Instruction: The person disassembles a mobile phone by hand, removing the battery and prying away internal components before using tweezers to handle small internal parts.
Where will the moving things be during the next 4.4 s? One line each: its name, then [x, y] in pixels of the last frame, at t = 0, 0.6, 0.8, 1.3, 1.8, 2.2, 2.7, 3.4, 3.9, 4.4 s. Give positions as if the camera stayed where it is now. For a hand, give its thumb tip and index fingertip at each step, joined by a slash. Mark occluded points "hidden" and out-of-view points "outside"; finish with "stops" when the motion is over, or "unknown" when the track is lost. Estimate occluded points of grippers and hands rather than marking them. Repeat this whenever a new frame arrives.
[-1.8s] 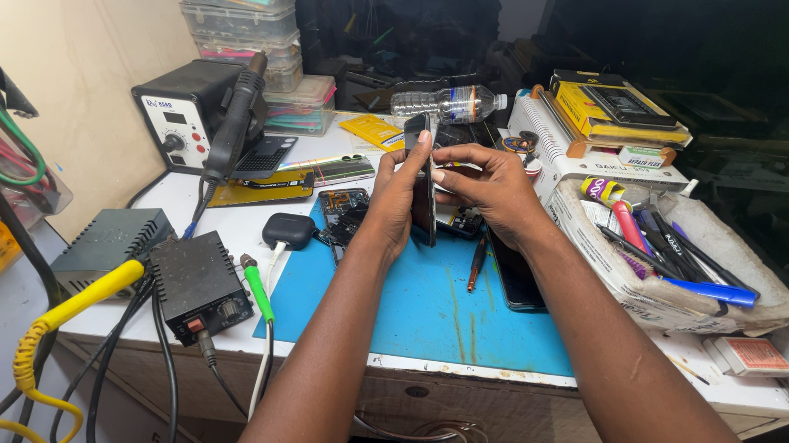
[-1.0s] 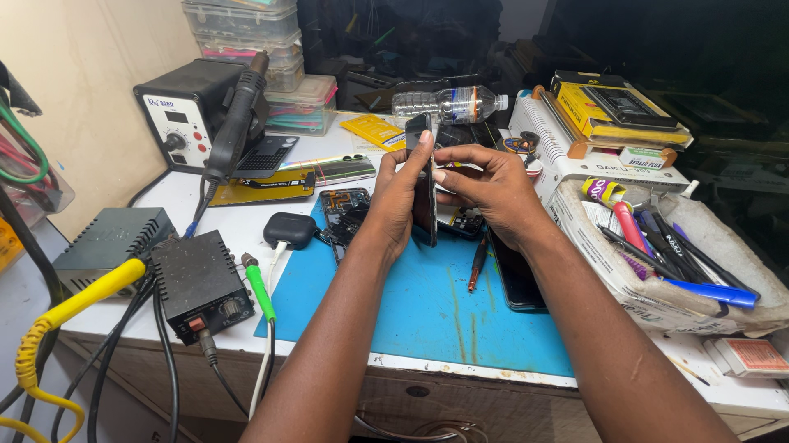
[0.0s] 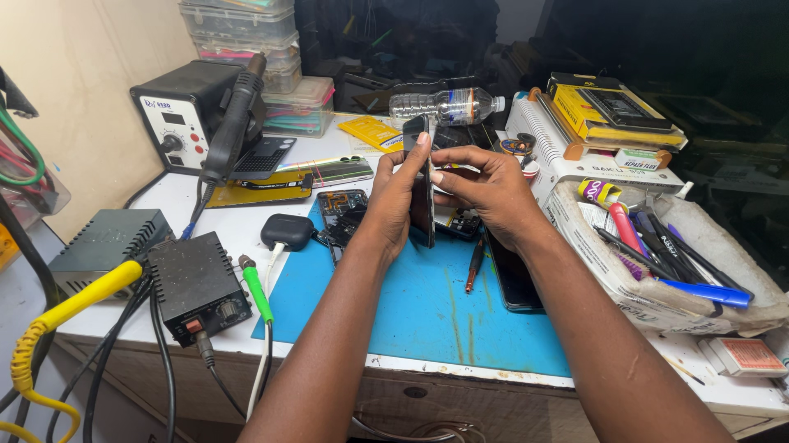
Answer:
left hand: [420, 138]/[415, 154] [419, 139]/[415, 154] [419, 140]/[415, 154] [419, 139]/[415, 153] [418, 139]/[411, 154] [412, 134]/[402, 150] [376, 125]/[454, 145] [394, 128]/[459, 159] [395, 130]/[458, 161] [401, 131]/[455, 173]
right hand: [437, 177]/[432, 159] [437, 177]/[432, 158] [437, 177]/[432, 158] [437, 176]/[431, 158] [437, 176]/[430, 158] [444, 163]/[437, 163] [468, 143]/[460, 141] [450, 160]/[449, 137] [447, 163]/[446, 140] [448, 164]/[454, 146]

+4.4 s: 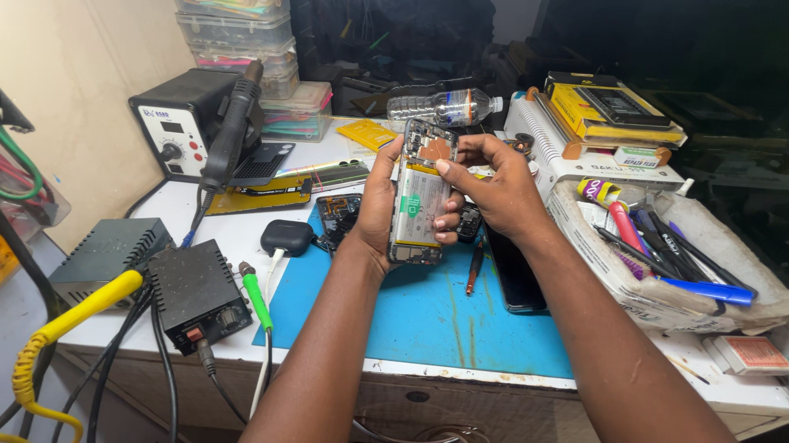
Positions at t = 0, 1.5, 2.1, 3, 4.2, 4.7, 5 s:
opened smartphone with exposed battery: [423, 193] [409, 203] stops
left hand: [395, 135]/[449, 175] [403, 136]/[409, 146] stops
right hand: [443, 167]/[449, 148] [431, 196]/[428, 198] stops

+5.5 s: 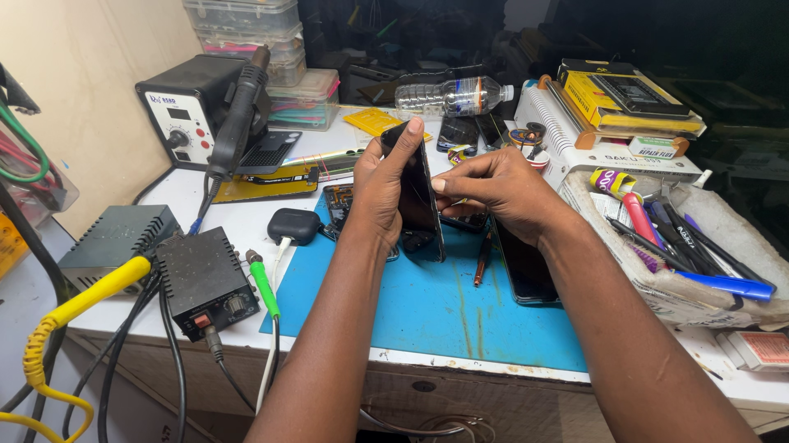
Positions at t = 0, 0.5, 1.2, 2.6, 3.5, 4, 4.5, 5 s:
opened smartphone with exposed battery: [418, 192] [418, 191] [418, 192] [444, 155] [454, 144] [447, 175] [431, 172] [435, 169]
left hand: [415, 125]/[416, 138] [416, 124]/[417, 137] [415, 125]/[415, 136] [420, 141]/[425, 122] [427, 144]/[433, 132] [421, 137]/[461, 183] [417, 124]/[460, 157] [422, 125]/[463, 160]
right hand: [439, 185]/[437, 189] [441, 186]/[437, 189] [440, 187]/[437, 190] [461, 161]/[464, 152] [472, 145]/[463, 138] [449, 164]/[447, 157] [458, 155]/[461, 149] [459, 158]/[462, 151]

